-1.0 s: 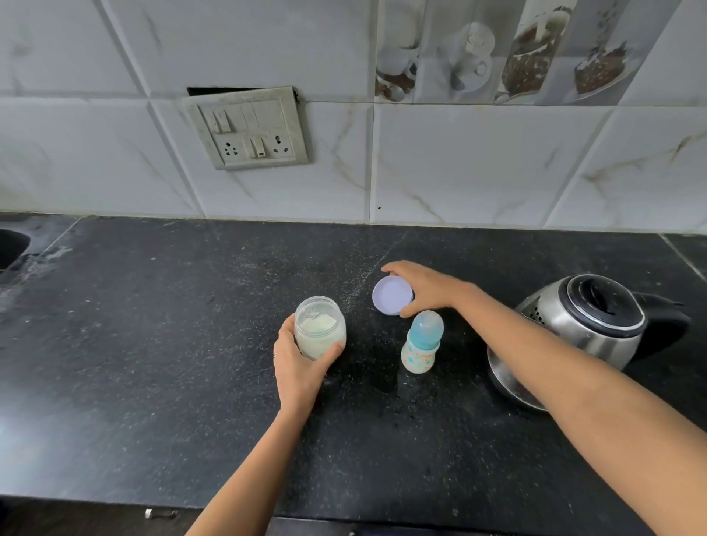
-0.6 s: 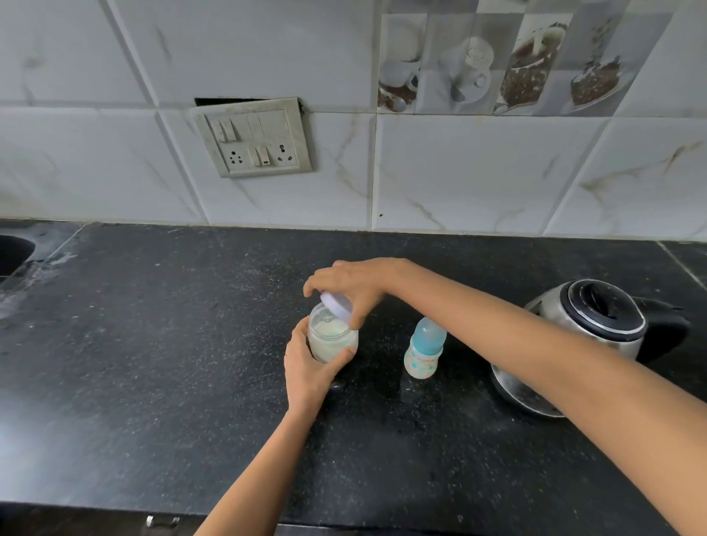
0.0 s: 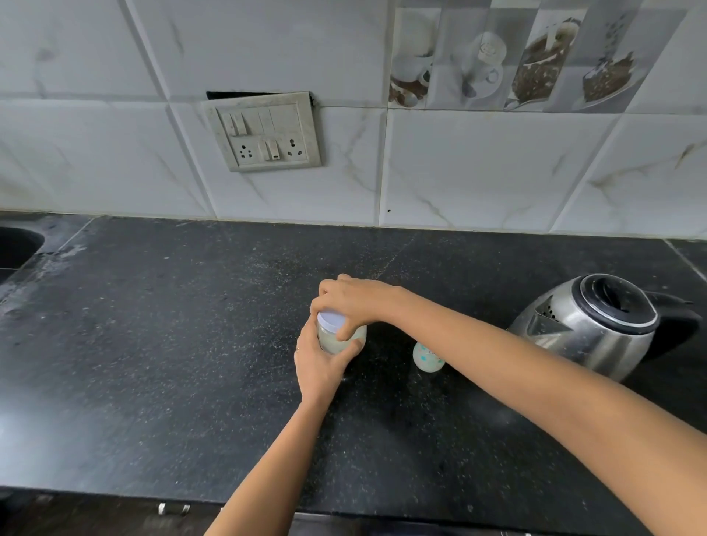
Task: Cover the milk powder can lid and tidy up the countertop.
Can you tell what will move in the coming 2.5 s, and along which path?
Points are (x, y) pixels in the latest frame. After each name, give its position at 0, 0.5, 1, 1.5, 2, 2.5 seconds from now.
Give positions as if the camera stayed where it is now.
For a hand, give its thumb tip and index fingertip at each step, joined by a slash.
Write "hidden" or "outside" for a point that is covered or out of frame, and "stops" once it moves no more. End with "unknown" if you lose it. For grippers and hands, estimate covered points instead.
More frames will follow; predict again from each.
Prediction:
left hand: (361, 338)/(331, 310) (357, 339)/(326, 308) (356, 342)/(322, 309) (361, 347)/(331, 307) (357, 353)/(325, 315) (359, 360)/(317, 327)
right hand: (342, 331)/(315, 313) (350, 331)/(318, 321) (358, 326)/(317, 295) (341, 337)/(334, 301) (366, 375)/(371, 346) (428, 376)/(443, 345)

